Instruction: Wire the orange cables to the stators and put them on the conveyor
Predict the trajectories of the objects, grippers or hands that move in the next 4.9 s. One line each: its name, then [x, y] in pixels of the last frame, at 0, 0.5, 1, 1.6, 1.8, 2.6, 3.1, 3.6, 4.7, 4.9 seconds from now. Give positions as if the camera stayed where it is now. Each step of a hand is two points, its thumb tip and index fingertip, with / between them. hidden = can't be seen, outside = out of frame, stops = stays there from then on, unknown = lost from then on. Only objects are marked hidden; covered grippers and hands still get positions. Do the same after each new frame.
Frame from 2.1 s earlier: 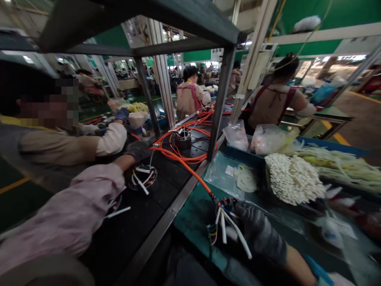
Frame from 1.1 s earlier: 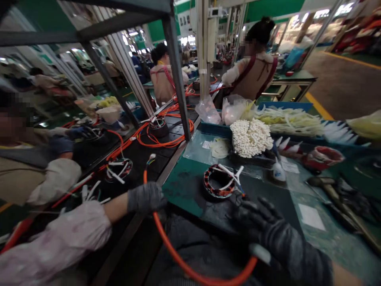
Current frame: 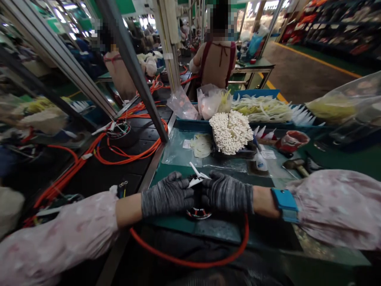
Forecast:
ring-shaped stator with white-sleeved leads: [199, 203] [201, 200] [198, 200] [199, 201] [203, 204] [204, 203] [206, 195] [202, 197] stops
orange cable: hidden [192, 268] [214, 271] [204, 262] stops
small green circuit board: hidden hidden hidden [222, 184] [241, 205] [251, 209] [239, 180] [228, 179] [237, 186] [238, 187]
left hand: [191, 197]/[196, 200] [209, 204]/[213, 181] [211, 185]/[216, 175] [221, 186]/[218, 184] [227, 190]/[224, 192] [231, 191]/[233, 192] [216, 211]/[216, 204] [206, 162]/[203, 163] [189, 174]/[193, 160] [204, 219]/[207, 203]

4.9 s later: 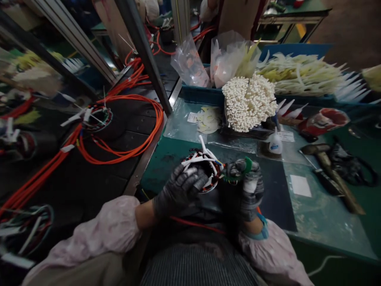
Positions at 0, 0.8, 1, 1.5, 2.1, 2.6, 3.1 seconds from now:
ring-shaped stator with white-sleeved leads: [201, 171] [197, 170] [197, 168] [201, 188] [208, 189] stops
orange cable: [199, 225] [199, 225] [199, 225] [261, 220] [264, 211] [264, 215] [265, 219]
small green circuit board: [244, 168] [191, 173] hidden hidden hidden hidden hidden
right hand: [245, 173]/[232, 165] [191, 180]/[189, 173] [190, 181]/[191, 176] [203, 214]/[192, 208] [214, 202]/[221, 171] [213, 203]/[221, 175] [215, 201]/[224, 175]

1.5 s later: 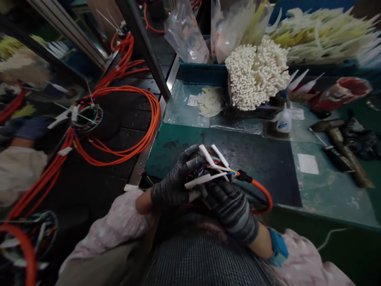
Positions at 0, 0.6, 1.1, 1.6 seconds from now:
orange cable: [266, 199] [270, 190] [269, 194] [270, 197]
left hand: [203, 192]/[207, 160] [213, 190]/[221, 164] [212, 191]/[214, 171] [212, 192]/[214, 175]
right hand: [209, 195]/[197, 190] [219, 183]/[226, 153] [219, 184]/[226, 156] [220, 182]/[229, 156]

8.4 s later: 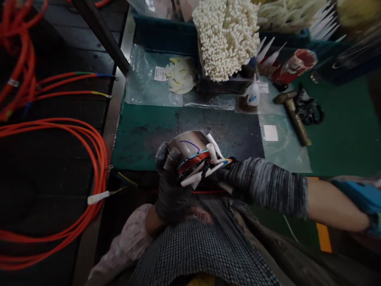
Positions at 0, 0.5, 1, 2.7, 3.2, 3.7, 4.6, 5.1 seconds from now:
ring-shaped stator with white-sleeved leads: [190, 157] [195, 151] [199, 152] [196, 148] [200, 146] [188, 133] stops
orange cable: [211, 192] [244, 181] [226, 188] [223, 184] [226, 184] [229, 185] [238, 182] [238, 182]
left hand: [199, 172]/[180, 154] [203, 168]/[184, 144] [204, 168]/[189, 143] [196, 169]/[183, 135] [201, 165]/[189, 132] [188, 143]/[183, 108] [177, 146]/[190, 143] [194, 149]/[191, 144]
right hand: [217, 176]/[203, 176] [279, 131]/[276, 120] [216, 160]/[211, 152] [204, 157]/[200, 127] [206, 159]/[199, 133] [199, 136]/[194, 137] [239, 68]/[246, 59] [265, 84]/[276, 90]

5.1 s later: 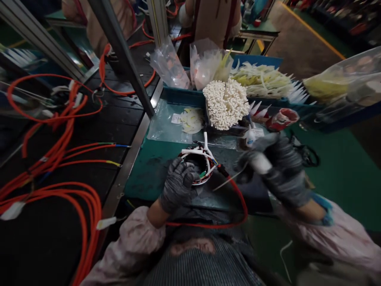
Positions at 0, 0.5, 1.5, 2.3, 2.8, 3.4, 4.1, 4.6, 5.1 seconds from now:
orange cable: [241, 222] [241, 222] [241, 222] [241, 222] [243, 221] [247, 220] [227, 220] stops
white zip tie: [226, 182] [200, 177] [204, 183] [210, 175] [213, 171] [215, 167] [214, 159] [213, 154] [213, 154]
white zip tie: hidden hidden hidden hidden hidden hidden [204, 181] [204, 195] [202, 164]
left hand: [200, 183]/[198, 178] [201, 184]/[199, 179] [203, 182]/[201, 177] [203, 182]/[201, 181] [185, 181]/[194, 178] [186, 184]/[184, 179] [197, 183]/[190, 178] [196, 183]/[190, 179] [192, 184]/[193, 178]

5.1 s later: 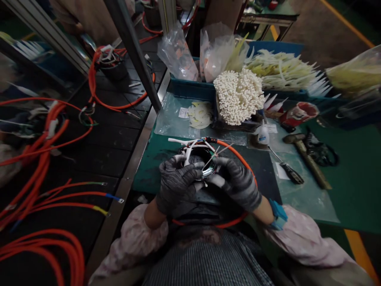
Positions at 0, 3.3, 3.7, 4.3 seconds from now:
ring-shaped stator with white-sleeved leads: [200, 161] [203, 177] [203, 176] [224, 166]
orange cable: [239, 220] [265, 192] [266, 191] [268, 171]
small green circuit board: hidden [214, 189] [215, 188] [230, 176]
small white glue bottle: [263, 135] [225, 205] [226, 204] [247, 189]
white zip tie: [223, 149] [230, 199] [228, 199] [242, 175]
white zip tie: [210, 160] [212, 222] [214, 221] [237, 203]
left hand: [199, 180]/[201, 173] [192, 195]/[195, 184] [195, 194]/[199, 182] [225, 164]/[228, 154]
right hand: [205, 174]/[204, 164] [218, 206]/[214, 196] [221, 204]/[216, 195] [238, 188]/[239, 188]

